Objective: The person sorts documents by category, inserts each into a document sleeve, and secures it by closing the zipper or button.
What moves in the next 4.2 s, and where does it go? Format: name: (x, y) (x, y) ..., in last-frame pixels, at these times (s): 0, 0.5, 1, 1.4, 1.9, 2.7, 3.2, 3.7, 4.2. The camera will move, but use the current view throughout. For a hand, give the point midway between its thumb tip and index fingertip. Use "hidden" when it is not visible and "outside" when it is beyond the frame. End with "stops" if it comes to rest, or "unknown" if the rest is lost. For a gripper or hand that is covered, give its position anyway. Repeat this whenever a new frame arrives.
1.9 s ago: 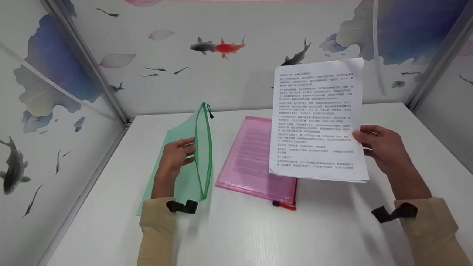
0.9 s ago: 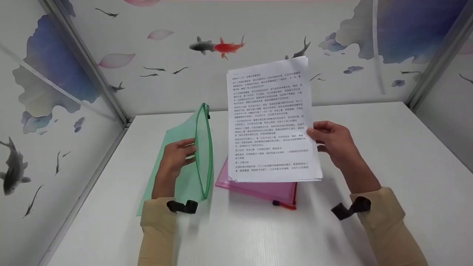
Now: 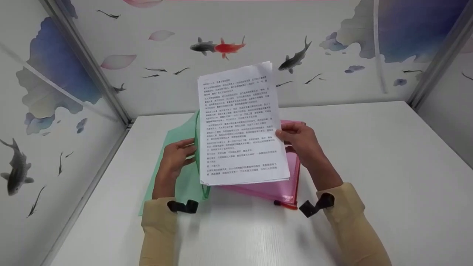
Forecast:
stack of printed white papers: (241, 127) (241, 126) (240, 126) (243, 131) (243, 131) (243, 137) (238, 139) (236, 141) (237, 143)

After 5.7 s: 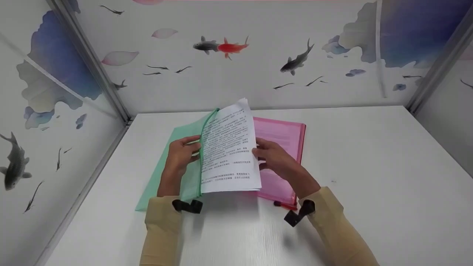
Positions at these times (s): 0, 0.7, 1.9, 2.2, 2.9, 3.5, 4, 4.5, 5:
stack of printed white papers: (225, 149) (220, 151) (219, 154) (218, 154) (217, 157) (215, 153) (215, 150) (214, 156) (216, 156)
green zippered document sleeve: (180, 161) (181, 162) (183, 161) (184, 161) (190, 162) stops
left hand: (205, 141) (205, 141) (209, 142) (209, 142) (214, 142) stops
right hand: (253, 144) (244, 146) (238, 147) (235, 148) (224, 153) (218, 153) (215, 158) (219, 150) (227, 132)

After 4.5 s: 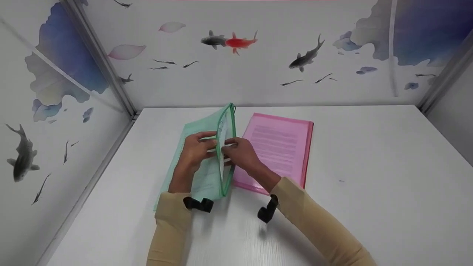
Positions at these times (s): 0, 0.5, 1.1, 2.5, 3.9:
stack of printed white papers: (221, 153) (223, 152) (224, 152) (207, 159) (208, 157)
green zippered document sleeve: (199, 159) (200, 159) (202, 160) (210, 163) (212, 163)
left hand: (221, 139) (221, 139) (223, 139) (247, 159) (252, 128)
right hand: (226, 147) (234, 129) (236, 103) (242, 108) (244, 109)

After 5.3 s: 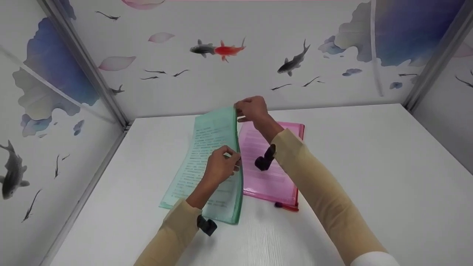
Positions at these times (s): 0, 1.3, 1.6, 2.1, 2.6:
left hand: (242, 156) (241, 197) (238, 211) (232, 235) (228, 249)

